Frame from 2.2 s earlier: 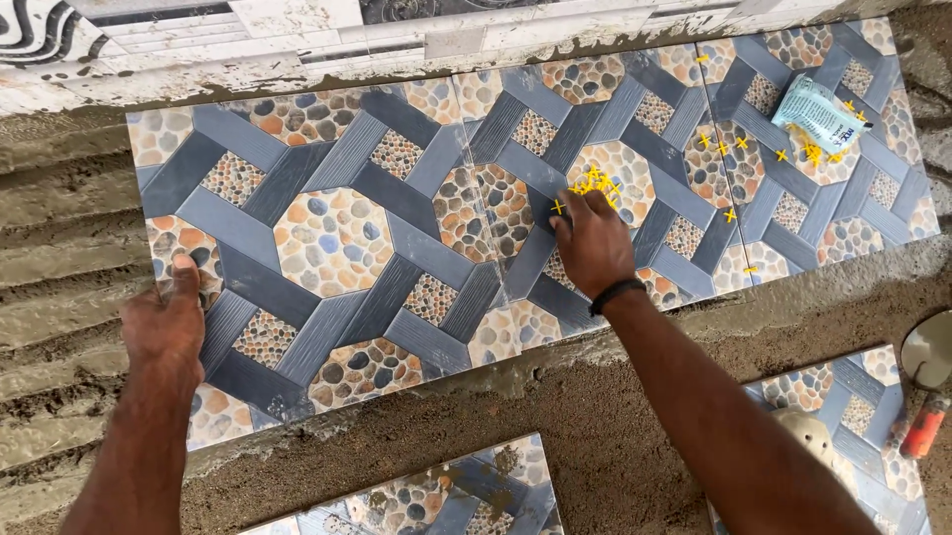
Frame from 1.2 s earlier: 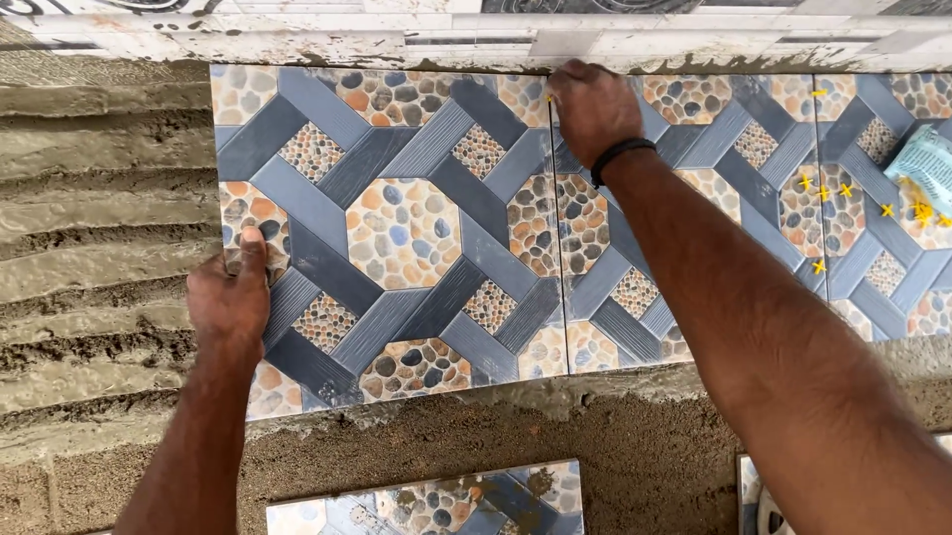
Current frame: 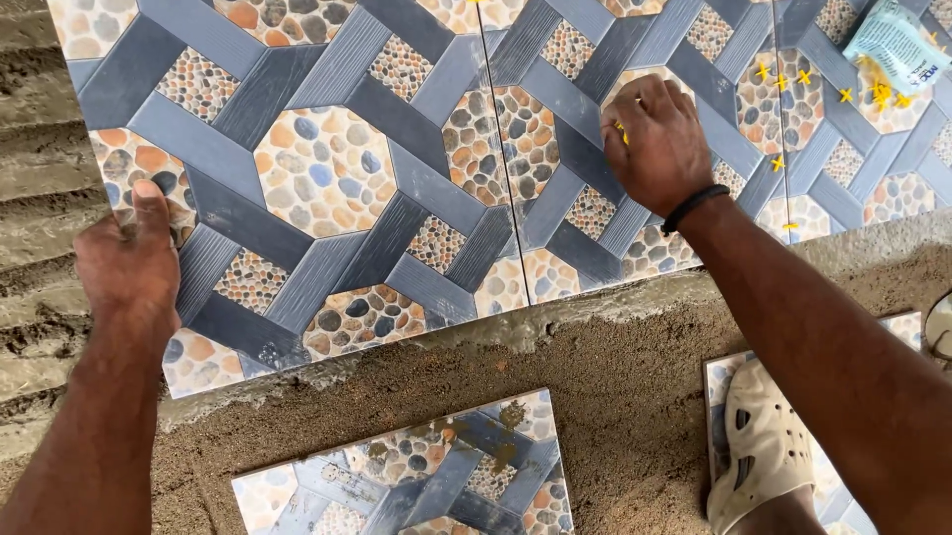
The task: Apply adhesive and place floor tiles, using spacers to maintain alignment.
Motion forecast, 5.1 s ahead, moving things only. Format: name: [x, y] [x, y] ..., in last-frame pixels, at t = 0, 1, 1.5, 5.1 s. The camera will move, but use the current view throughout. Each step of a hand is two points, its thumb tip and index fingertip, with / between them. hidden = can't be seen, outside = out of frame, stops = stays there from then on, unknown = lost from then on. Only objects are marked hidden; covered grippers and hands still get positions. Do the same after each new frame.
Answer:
blue pebble-pattern floor tile: [324, 171] [324, 160] [334, 169] [183, 160]
pile of yellow cross spacers: [635, 126] [635, 126] [635, 126] [568, 87]
yellow cross tile spacer: [622, 132] [557, 233] [529, 277] [414, 260]
left hand: [152, 184]/[167, 230] [147, 177]/[156, 222] [179, 209]/[127, 269] unknown
right hand: [609, 129]/[616, 125] [538, 276]/[526, 270] [548, 286]/[525, 274] [632, 121]/[644, 68]

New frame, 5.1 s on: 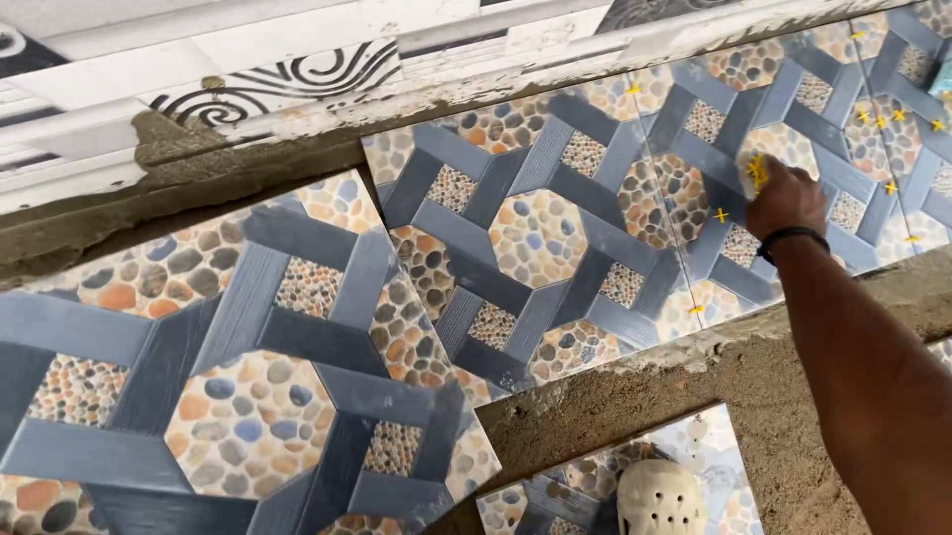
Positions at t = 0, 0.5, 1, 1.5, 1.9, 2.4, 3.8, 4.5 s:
blue pebble-pattern floor tile: hidden hidden [257, 334] [281, 333] [295, 335] [302, 330] [305, 319] [307, 315]
pile of yellow cross spacers: [757, 172] [690, 224] stops
yellow cross tile spacer: hidden hidden [512, 281] [399, 171] [398, 162] [390, 158] hidden hidden
right hand: [761, 196]/[765, 155] [750, 185]/[748, 180] [517, 239]/[515, 242] [428, 150]/[432, 150] [424, 145]/[433, 155] [421, 141]/[431, 154] [539, 375]/[538, 374] [522, 391]/[526, 396]

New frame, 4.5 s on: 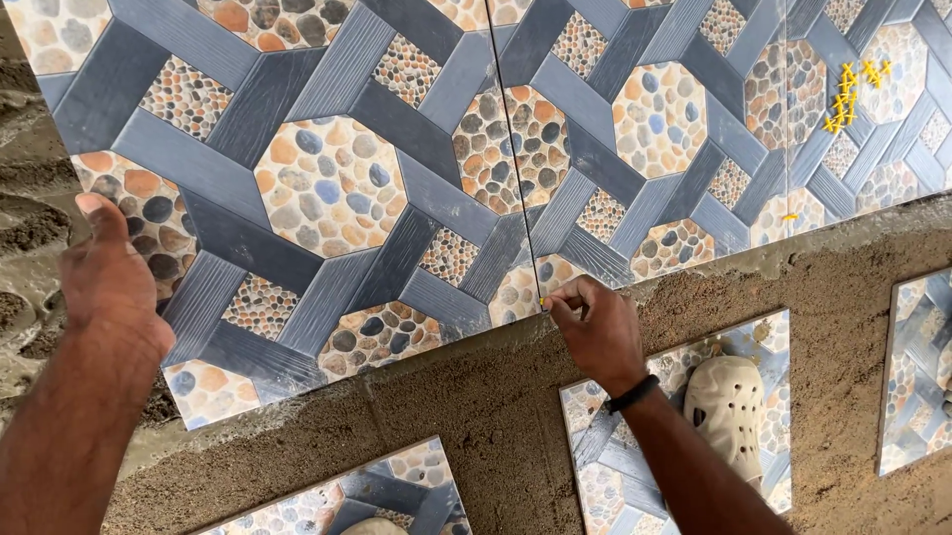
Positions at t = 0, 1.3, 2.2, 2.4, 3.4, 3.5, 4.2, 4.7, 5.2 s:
blue pebble-pattern floor tile: [330, 187] [372, 206] [332, 209] [345, 209] [412, 185] stops
pile of yellow cross spacers: [849, 94] [849, 94] [849, 94] [849, 94] [849, 94] [849, 94] [858, 172] [691, 183] [499, 195]
yellow cross tile spacer: [543, 302] [557, 319] stops
left hand: [95, 204]/[131, 231] [221, 225]/[173, 282] [320, 407]/[302, 270] [326, 408]/[306, 272] [336, 392]/[329, 249] [342, 386]/[335, 248] [328, 388]/[326, 263] [324, 349]/[320, 236] [354, 334]/[313, 198]
right hand: [554, 301]/[556, 307] [549, 334]/[570, 289] [399, 229]/[399, 207] [440, 194]/[446, 173] [527, 38]/[516, 31] [537, 39]/[526, 16] [825, 156]/[888, 137] [629, 160]/[627, 146] [561, 175]/[603, 144]

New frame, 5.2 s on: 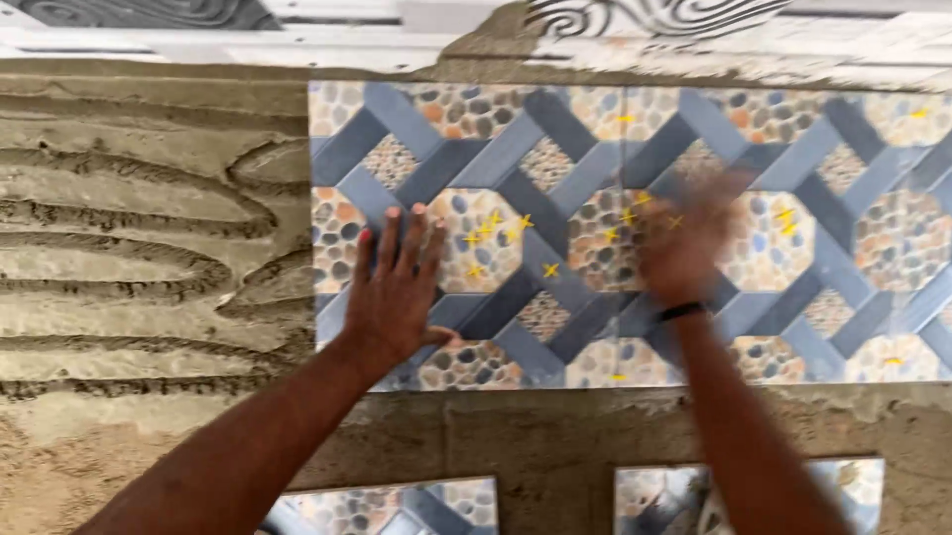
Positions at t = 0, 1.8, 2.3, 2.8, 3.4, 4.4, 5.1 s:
blue pebble-pattern floor tile: hidden hidden hidden [577, 313] [224, 304] [230, 275] [230, 266]
pile of yellow cross spacers: [595, 230] [506, 234] [473, 238] stops
left hand: [456, 343]/[437, 224] [496, 302]/[499, 190] [623, 369]/[585, 325] [416, 436]/[448, 394] [67, 364]/[105, 381] [86, 310]/[116, 336] [57, 303]/[85, 338]

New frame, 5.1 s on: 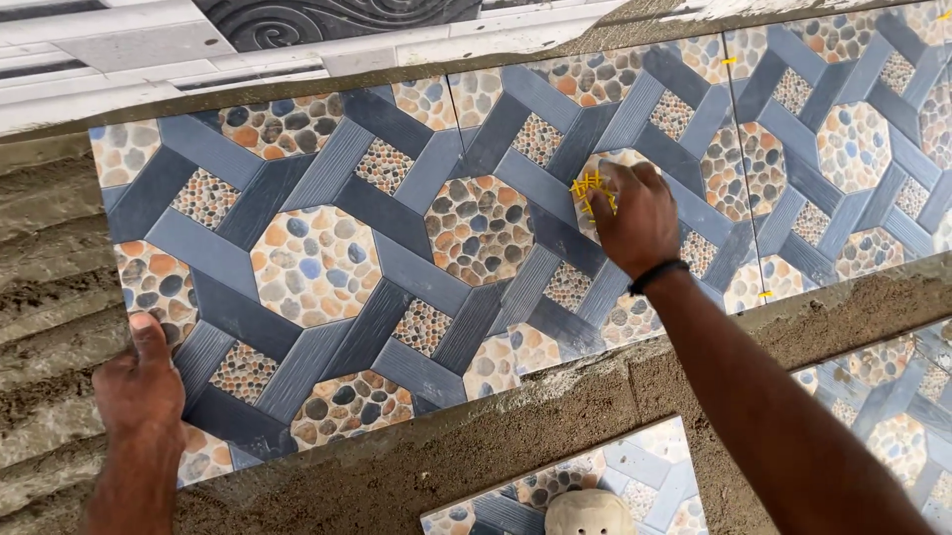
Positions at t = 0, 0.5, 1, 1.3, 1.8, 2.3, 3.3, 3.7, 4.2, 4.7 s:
blue pebble-pattern floor tile: [315, 265] [302, 264] [270, 259] [267, 262] [286, 263] [302, 267] [297, 281] [296, 281] [285, 284] [568, 199]
pile of yellow cross spacers: [592, 192] [592, 192] [592, 192] [592, 192] [592, 192] [592, 192] [592, 192] [592, 192] [592, 192] [603, 207]
yellow cross tile spacer: [595, 190] [508, 143] [408, 90] [503, 61] outside stops
yellow cross tile spacer: hidden hidden hidden hidden hidden [557, 179] [492, 352] [491, 355] [751, 315] [751, 315]
left hand: [145, 323]/[177, 359] [148, 326]/[185, 357] [149, 328]/[184, 374] [157, 332]/[191, 373] [172, 336]/[196, 383] [145, 334]/[182, 372] [139, 336]/[158, 400] [152, 344]/[171, 401] [176, 353]/[137, 427] [213, 334]/[161, 400]
right hand: [595, 194]/[608, 172] [572, 145]/[583, 147] [455, 84]/[449, 80] [453, 93]/[454, 85] [570, 103]/[568, 106] [571, 179]/[577, 172] [516, 367]/[511, 362] [529, 358]/[509, 358] [517, 338]/[513, 319] [588, 220]/[606, 178]

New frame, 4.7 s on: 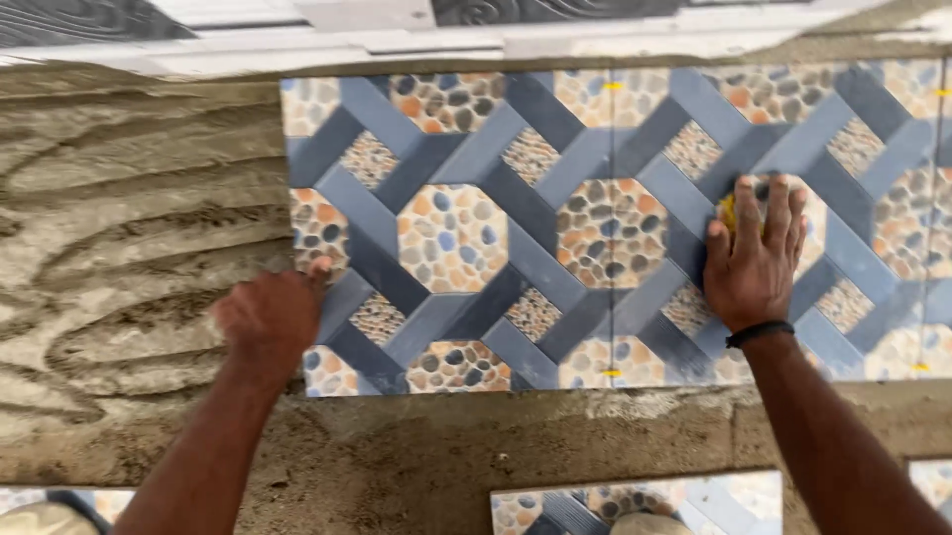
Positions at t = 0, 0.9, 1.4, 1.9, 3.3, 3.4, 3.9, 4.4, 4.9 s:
blue pebble-pattern floor tile: hidden hidden hidden hidden [397, 230] [394, 221] [396, 209] stops
pile of yellow cross spacers: [732, 213] [719, 173] stops
left hand: [327, 274]/[276, 324] [418, 245]/[385, 266] [294, 154]/[265, 134] unknown
right hand: [705, 224]/[733, 183] [876, 302]/[902, 255] unknown

